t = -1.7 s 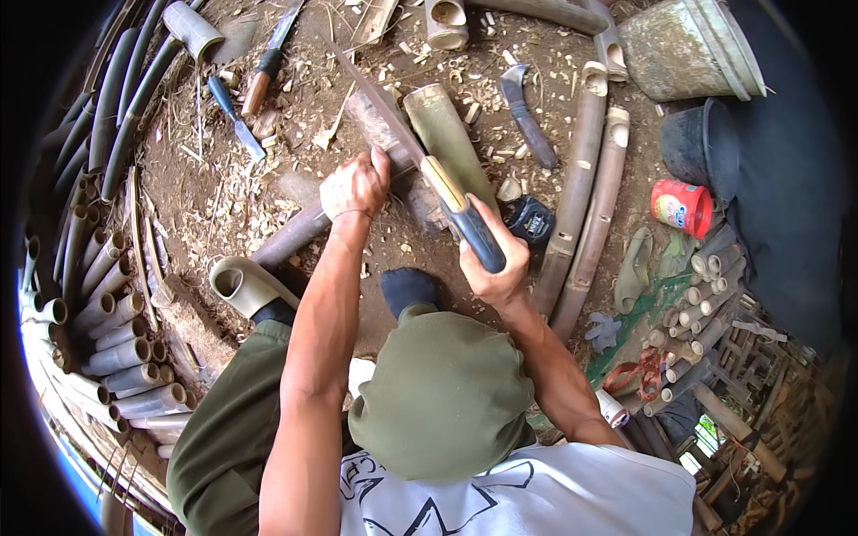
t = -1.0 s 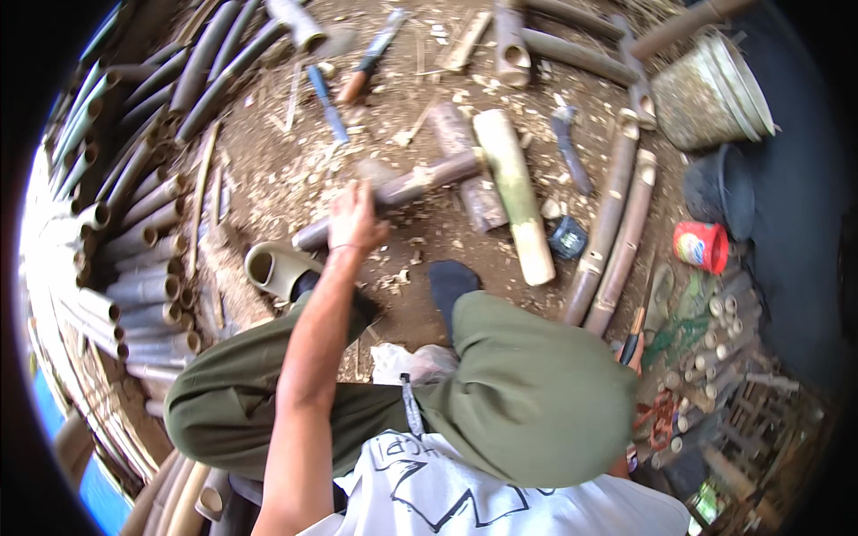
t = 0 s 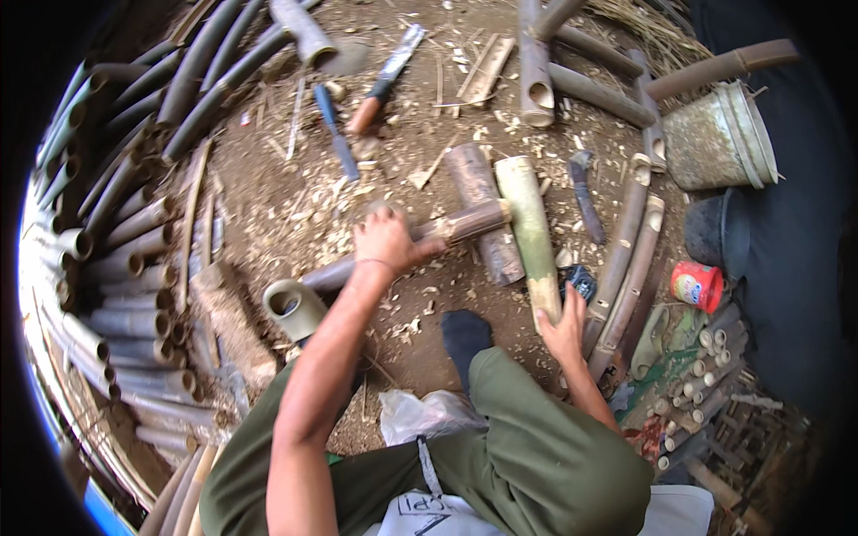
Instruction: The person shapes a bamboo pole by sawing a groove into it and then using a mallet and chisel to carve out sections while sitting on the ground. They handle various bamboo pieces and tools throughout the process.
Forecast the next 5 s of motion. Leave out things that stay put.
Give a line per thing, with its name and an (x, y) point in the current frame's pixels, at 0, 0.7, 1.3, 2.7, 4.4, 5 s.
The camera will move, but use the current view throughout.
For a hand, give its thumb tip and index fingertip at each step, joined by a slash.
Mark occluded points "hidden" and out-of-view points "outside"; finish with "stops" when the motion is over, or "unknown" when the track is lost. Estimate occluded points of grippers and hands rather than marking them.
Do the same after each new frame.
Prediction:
pale green bamboo mallet: (531, 239) (545, 244) (617, 295) (591, 309) (572, 270) (502, 279)
machete with black and orange handle: (387, 78) (390, 79) (382, 259) (349, 204) (386, 263) (395, 259)
left hand: (438, 243)/(399, 219) (387, 119)/(374, 120) (361, 284)/(316, 294) (337, 234)/(300, 243) (367, 285)/(323, 299) (378, 275)/(330, 296)
right hand: (542, 312)/(571, 282) (539, 296)/(564, 261) (592, 361)/(588, 319) (577, 369)/(582, 337) (538, 334)/(562, 291) (504, 334)/(533, 288)

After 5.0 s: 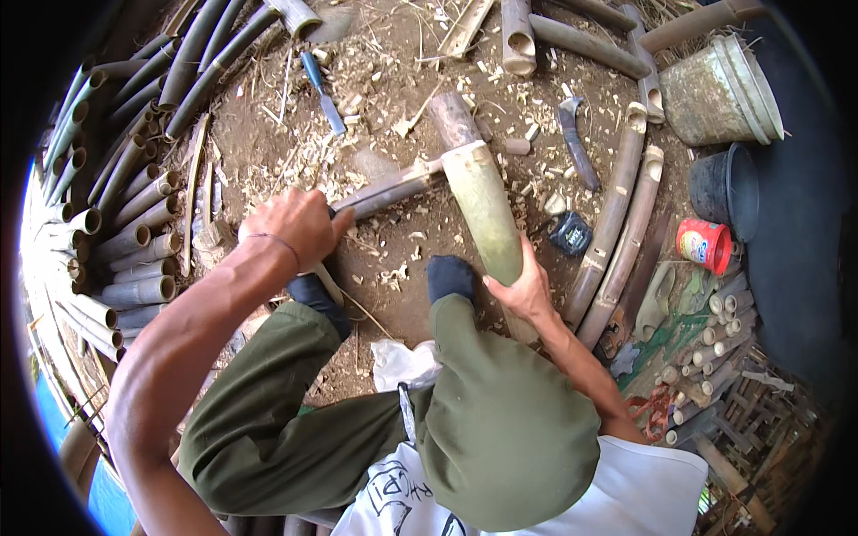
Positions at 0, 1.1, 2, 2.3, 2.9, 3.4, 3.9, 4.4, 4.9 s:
dark brown bamboo pole with cut groove: (395, 189) (395, 189) (402, 143) (395, 28) (413, 70) (416, 67) (444, 99) (413, 204) (428, 198)
pale green bamboo mallet: (488, 228) (485, 233) (557, 197) (676, 90) (421, 5) outside (494, 70) (491, 175) (489, 184)
machete with black and orange handle: (365, 196) (392, 198) (365, 137) (337, 91) (371, 109) (379, 129) (371, 161) (376, 209) (378, 237)
left hand: (351, 214)/(308, 236) (376, 195)/(334, 209) (328, 156)/(268, 198) (326, 149)/(314, 196) (362, 165)/(349, 190) (374, 180)/(358, 207) (349, 196)/(318, 235) (364, 221)/(318, 234) (352, 264)/(335, 237)
right hand: (490, 284)/(521, 237) (488, 281)/(522, 232) (525, 271)/(569, 214) (646, 162)/(725, 48) (470, 91)/outside (434, 28)/outside (485, 150)/(534, 49) (483, 214)/(520, 155) (482, 222)/(511, 167)

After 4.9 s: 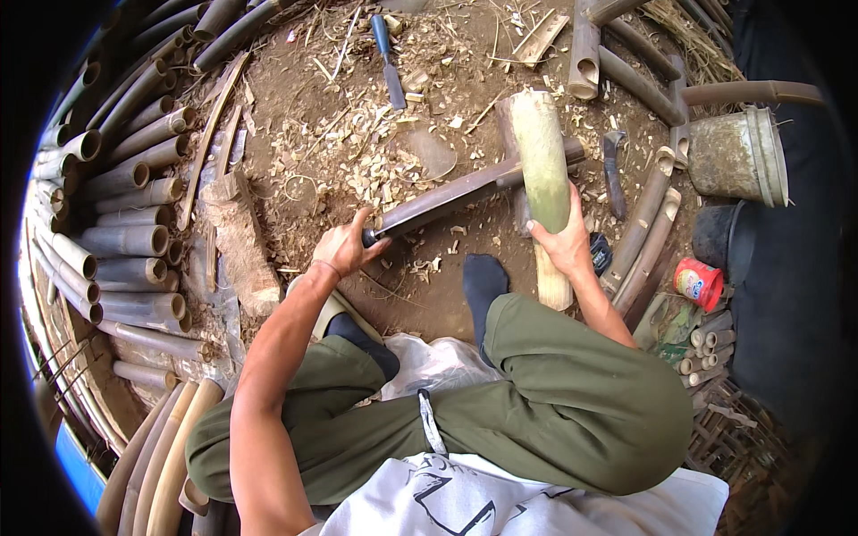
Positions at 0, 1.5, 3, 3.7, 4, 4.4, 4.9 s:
dark brown bamboo pole with cut groove: (472, 188) (485, 186) (485, 186) (485, 186) (485, 186) (485, 186) (469, 214)
pale green bamboo mallet: (544, 188) (610, 271) (566, 223) (539, 217) (617, 230) (568, 218) (531, 219)
machete with black and orange handle: (416, 217) (444, 197) (435, 211) (437, 200) (450, 196) (470, 189) (482, 203)
left hand: (384, 241)/(368, 209) (427, 207)/(377, 227) (418, 222)/(374, 238) (430, 214)/(378, 231) (431, 212)/(377, 233) (454, 201)/(388, 227) (466, 188)/(408, 222)
right hand: (531, 222)/(567, 176) (590, 327)/(605, 289) (560, 273)/(599, 226) (542, 273)/(581, 226) (569, 272)/(611, 236) (559, 272)/(601, 235) (538, 272)/(574, 216)

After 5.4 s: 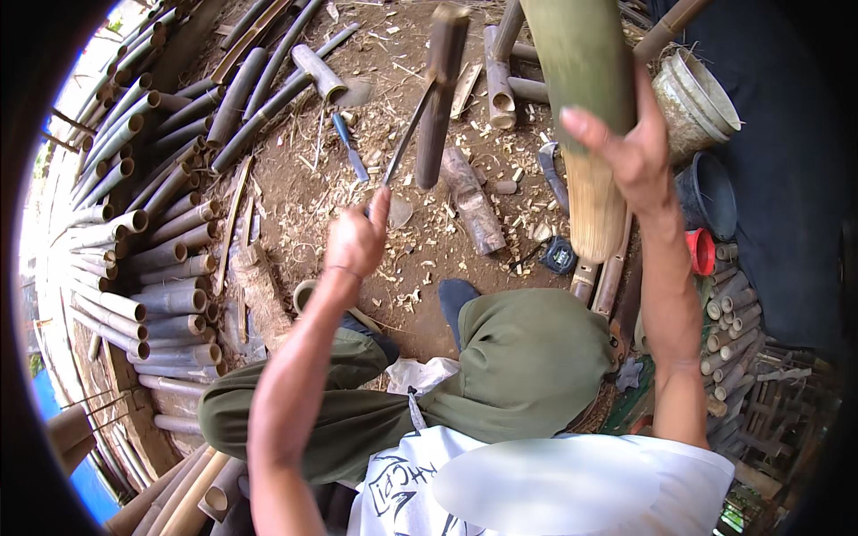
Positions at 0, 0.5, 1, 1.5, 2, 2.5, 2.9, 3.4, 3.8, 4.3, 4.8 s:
dark brown bamboo pole with cut groove: (440, 94) (429, 95) (435, 104) (407, 113) (284, 192) (275, 225) (280, 231) (278, 216) (278, 206) (282, 224) (284, 226)
pale green bamboo mallet: (587, 94) (430, 125) (438, 161) (511, 228) stops
machete with black and orange handle: (399, 150) (404, 191) (410, 214) (441, 200) (401, 250) (359, 254) (354, 251) (363, 245) (381, 232) (360, 251) (360, 244)
left hand: (381, 191)/(373, 237) (399, 213)/(385, 239) (404, 236)/(393, 266) (444, 228)/(446, 243) (252, 175)/(264, 152) (220, 195)/(230, 197) (222, 195)/(235, 202) (232, 180)/(241, 186) (246, 167)/(249, 176) (235, 199)/(246, 195) (243, 195)/(248, 202)
right hand: (567, 115)/(587, 43) (449, 146)/(455, 73) (456, 213)/(467, 151) (488, 238)/(493, 227) (430, 272)/(445, 273) (384, 269)/(388, 265) (377, 262)/(382, 258) (388, 259)/(403, 262) (402, 248)/(424, 249) (383, 262)/(392, 259) (381, 256)/(389, 251)

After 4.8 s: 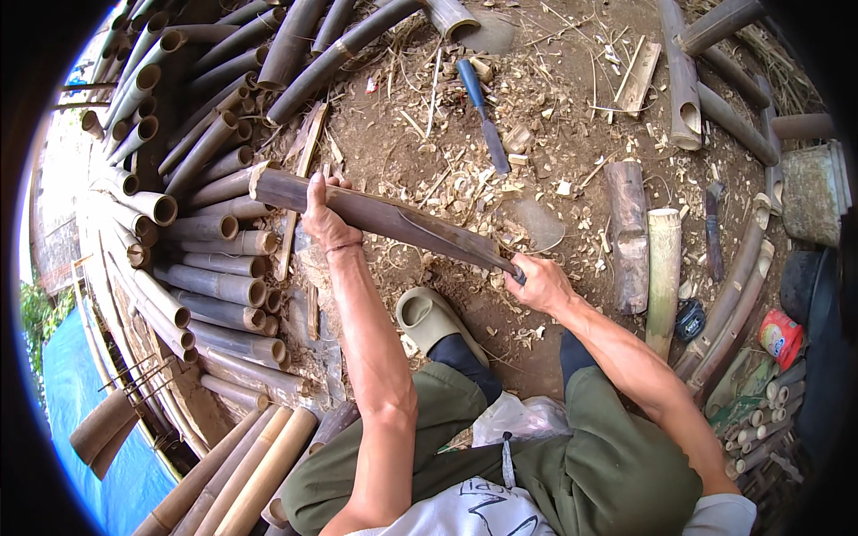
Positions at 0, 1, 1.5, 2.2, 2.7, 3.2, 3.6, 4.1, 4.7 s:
dark brown bamboo pole with cut groove: (375, 216) (380, 232) (389, 245) (407, 231) (409, 220) (422, 236) (413, 254) (447, 289) (429, 315)
machete with black and orange handle: (480, 253) (479, 276) (506, 284) (514, 275) (501, 276) (504, 275) (512, 282) (528, 277) (472, 264)
left hand: (314, 174)/(321, 178) (330, 178)/(323, 183) (359, 186)/(347, 184) (376, 166)/(363, 164) (377, 148)/(353, 151) (388, 165)/(368, 163) (395, 184)/(369, 180) (449, 236)/(419, 210) (404, 250)/(371, 230)
right hand: (506, 276)/(517, 270) (505, 309)/(521, 312) (536, 313)/(551, 328) (538, 306)/(553, 321) (525, 309)/(535, 321) (518, 313)/(527, 315) (534, 312)/(547, 332) (532, 286)/(564, 325) (487, 303)/(495, 311)

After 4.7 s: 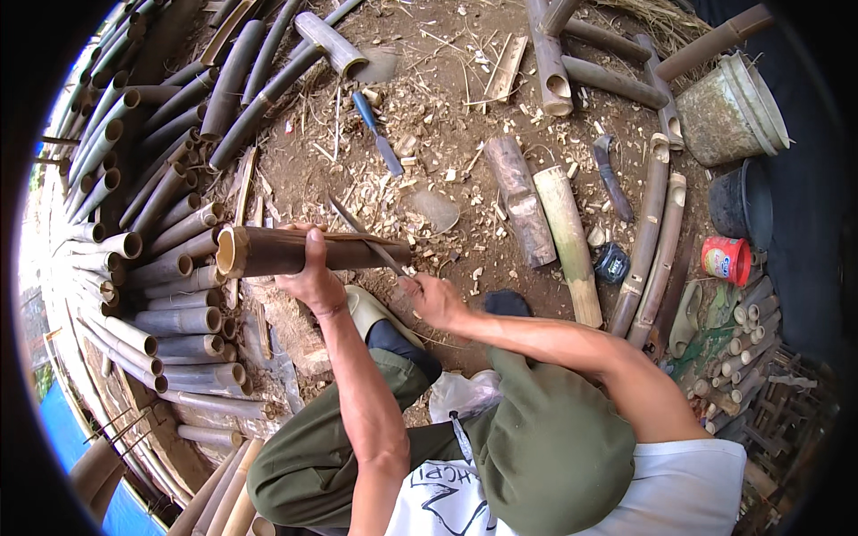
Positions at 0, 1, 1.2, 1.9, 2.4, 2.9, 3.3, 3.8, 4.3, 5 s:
dark brown bamboo pole with cut groove: (319, 251) (458, 228) (461, 228) (453, 233) (468, 227) stops
pale green bamboo mallet: (568, 244) (568, 244) (568, 244) (568, 244) (568, 244) (568, 244) (566, 232) (585, 252) (690, 272) (707, 281)
machete with black and orange handle: (382, 252) (617, 271) (591, 274) (514, 273) (540, 260) (589, 189) stops
blue-handled chisel: (377, 131) (377, 131) (377, 131) (377, 131) (377, 131) (377, 131) (376, 140) (336, 111) (560, 245) (545, 232)
thin split bamboo strip: hidden hidden hidden (450, 227) (462, 223) (372, 154) (329, 169) stops
left hand: (311, 230)/(287, 221) (469, 236)/(470, 205) (463, 243)/(457, 204) (423, 253)/(418, 240) (432, 254)/(416, 237) (368, 202)/(330, 190) (369, 123)/(349, 134) (304, 73)/(317, 69) (595, 243)/(582, 246) (575, 230)/(565, 230)
right hand: (398, 279)/(414, 292) (606, 321)/(614, 307) (592, 323)/(605, 308) (534, 305)/(547, 296) (542, 301)/(557, 302) (590, 224)/(601, 216) (573, 262)/(595, 235) (574, 279)/(590, 246) (647, 346)/(662, 302) (623, 353)/(649, 288)

